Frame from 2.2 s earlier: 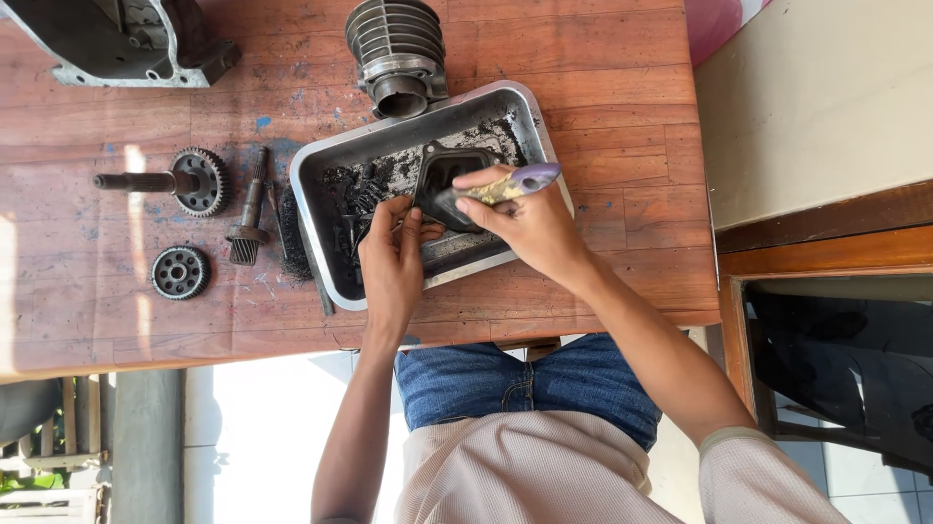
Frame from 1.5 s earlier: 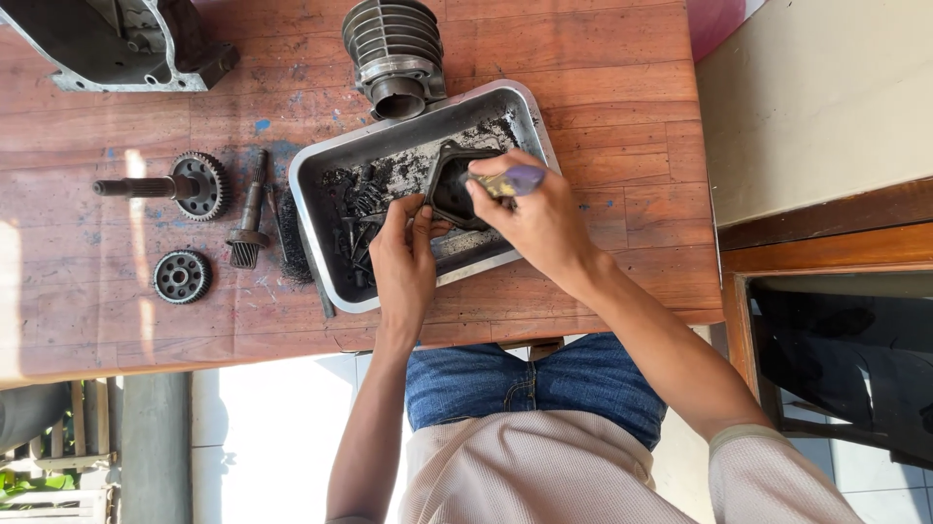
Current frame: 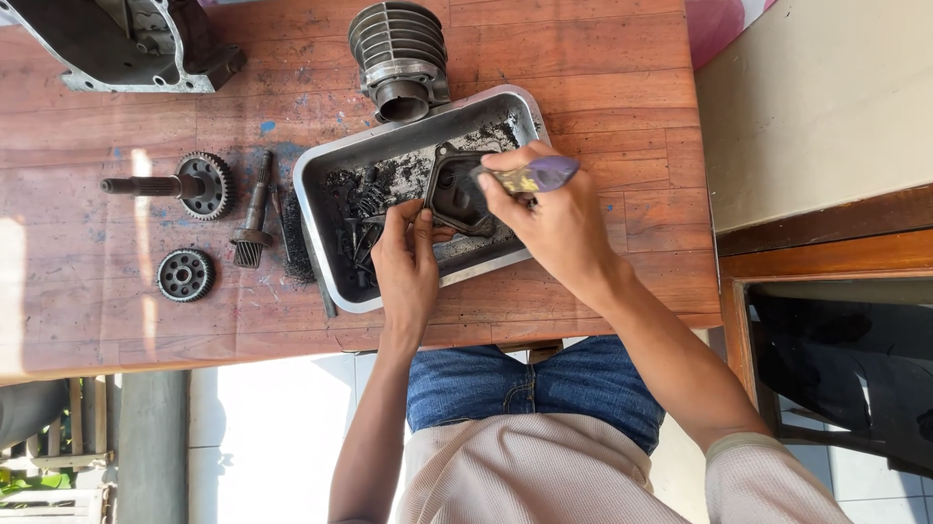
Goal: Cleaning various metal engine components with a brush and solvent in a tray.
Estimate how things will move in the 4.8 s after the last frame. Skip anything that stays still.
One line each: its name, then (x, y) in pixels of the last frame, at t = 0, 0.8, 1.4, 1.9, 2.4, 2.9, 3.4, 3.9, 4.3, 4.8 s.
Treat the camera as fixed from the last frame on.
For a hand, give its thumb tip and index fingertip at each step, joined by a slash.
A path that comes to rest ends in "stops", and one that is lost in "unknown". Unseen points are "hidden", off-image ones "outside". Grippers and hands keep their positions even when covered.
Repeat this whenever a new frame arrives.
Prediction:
purple-handled paintbrush: (516, 179) (483, 230) (540, 205) (546, 204) (478, 245) (502, 190) (513, 190) (523, 183) (521, 187) (501, 218)
right hand: (484, 181)/(482, 166) (468, 239)/(462, 226) (506, 207)/(501, 193) (509, 196)/(513, 179) (459, 228)/(439, 218) (477, 180)/(474, 170) (468, 180)/(469, 170) (490, 189)/(492, 181) (488, 178)/(489, 168) (470, 208)/(472, 203)

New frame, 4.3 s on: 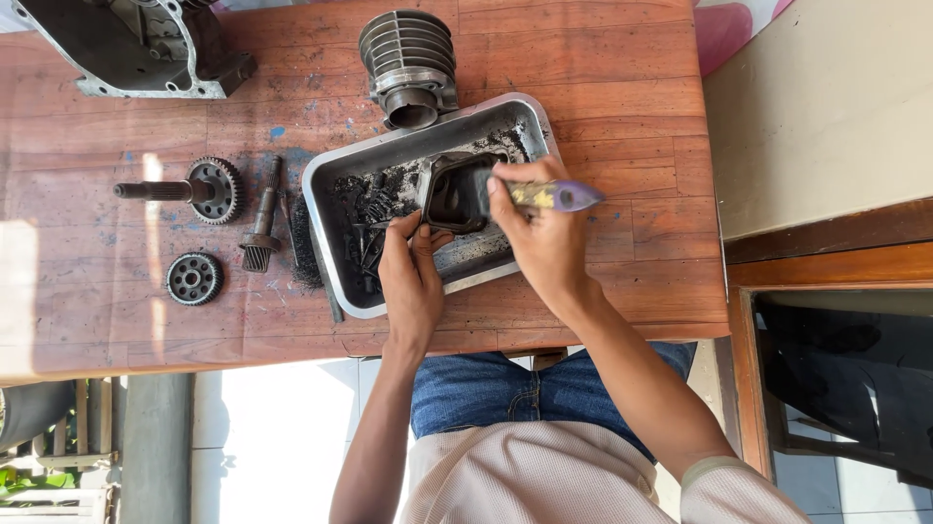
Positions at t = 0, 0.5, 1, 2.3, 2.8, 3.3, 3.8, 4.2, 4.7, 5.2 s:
purple-handled paintbrush: (528, 194) (507, 225) (507, 235) (494, 255) (500, 262) (493, 252) (513, 234) (510, 243) (538, 186) (520, 218)
right hand: (494, 184)/(496, 174) (476, 214)/(478, 209) (476, 233)/(471, 223) (466, 239)/(460, 231) (467, 251)/(459, 236) (465, 247)/(454, 234) (481, 228)/(472, 212) (480, 242)/(477, 232) (506, 192)/(506, 178) (489, 226)/(488, 212)

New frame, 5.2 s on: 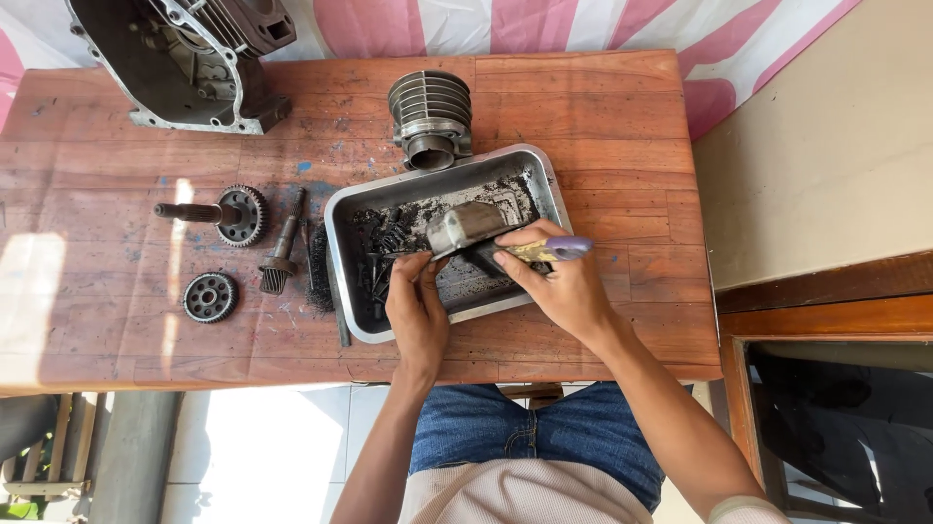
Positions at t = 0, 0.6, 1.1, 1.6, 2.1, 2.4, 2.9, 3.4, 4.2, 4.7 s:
metal valve cover: (466, 229) (451, 215) (458, 219) (453, 210) (456, 219) (459, 218) (468, 225) (476, 228) (468, 225) (444, 211)
purple-handled paintbrush: (526, 252) (522, 247) (512, 209) (448, 253) (498, 214) (486, 302) (514, 291) (507, 261) (539, 233) (561, 244)
left hand: (429, 263)/(429, 258) (426, 260)/(424, 254) (433, 257)/(434, 244) (428, 252)/(426, 241) (429, 254)/(427, 243) (420, 252)/(422, 241) (427, 253)/(433, 242) (433, 257)/(437, 244) (431, 253)/(433, 243) (412, 252)/(411, 242)
right hand: (497, 257)/(497, 245) (500, 237)/(498, 232) (484, 215)/(494, 204) (452, 254)/(443, 241) (481, 208)/(483, 198) (466, 292)/(467, 281) (495, 286)/(498, 280) (483, 265)/(485, 255) (511, 218)/(514, 212) (519, 228)/(530, 224)

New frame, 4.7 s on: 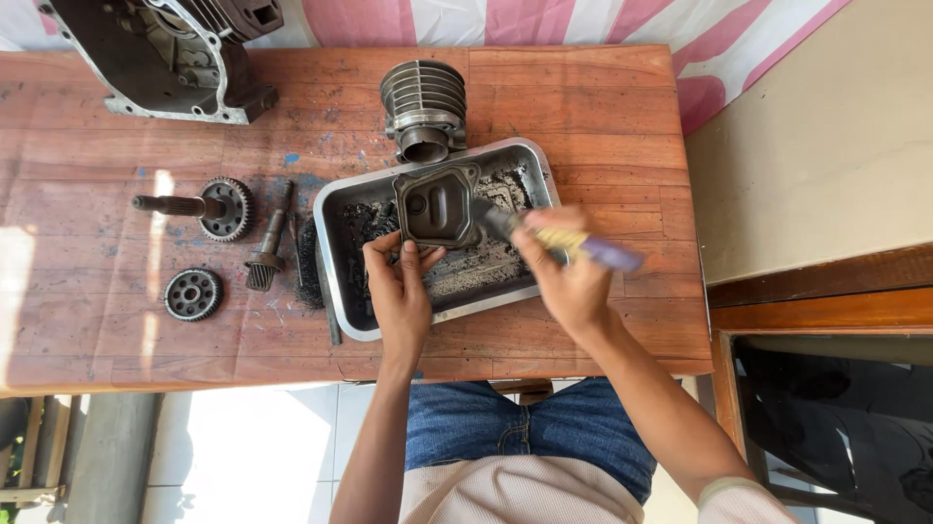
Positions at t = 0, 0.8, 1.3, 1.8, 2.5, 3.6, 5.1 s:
metal valve cover: (436, 207) (431, 205) (446, 214) (427, 206) (433, 213) (452, 221) (451, 203)
purple-handled paintbrush: (554, 239) (530, 270) (523, 254) (549, 218) (527, 218) (547, 190) (547, 190)
gray-handled wire brush: (313, 274) (313, 274) (313, 274) (313, 274) (313, 274) (306, 251) (429, 234)
left hand: (404, 248)/(403, 239) (404, 252)/(402, 245) (408, 251)/(410, 241) (402, 250)/(400, 240) (408, 250)/(406, 239) (423, 254)/(425, 240) (417, 249)/(417, 242)
right hand: (512, 223)/(524, 219) (491, 250)/(504, 253) (486, 237)/(498, 241) (528, 212)/(552, 188) (563, 151)/(584, 124) (297, 319)/(296, 301) (438, 260)/(443, 230)

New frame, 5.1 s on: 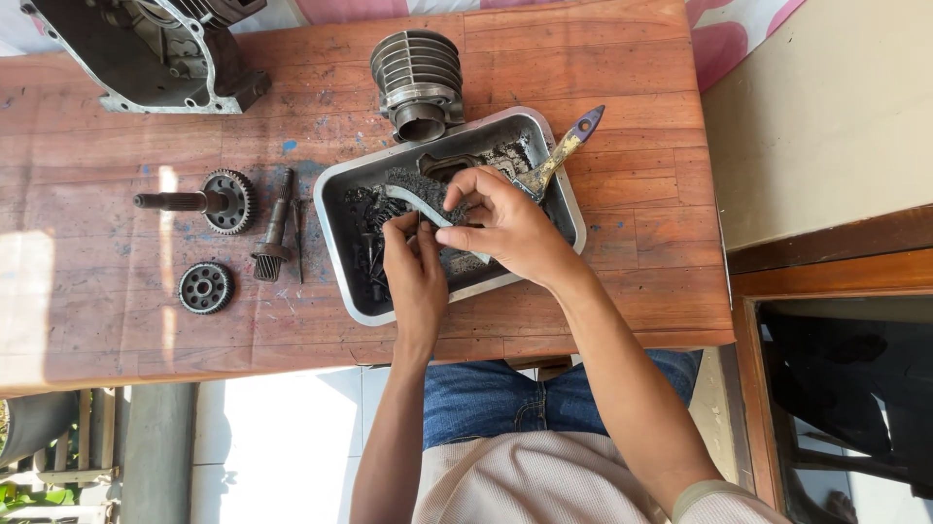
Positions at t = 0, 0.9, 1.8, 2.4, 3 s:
metal valve cover: (453, 178) (449, 200) (442, 195) (451, 219) (437, 213)
gray-handled wire brush: (430, 211) (462, 169) (529, 169) (508, 182) (491, 164)
left hand: (420, 228)/(420, 221) (421, 228)/(421, 218) (428, 228)/(428, 216) (426, 251)/(424, 235) (426, 248)/(406, 225)
right hand: (441, 238)/(445, 207) (482, 192)/(480, 165) (525, 196)/(522, 196) (508, 197)/(506, 195) (501, 181)/(493, 200)

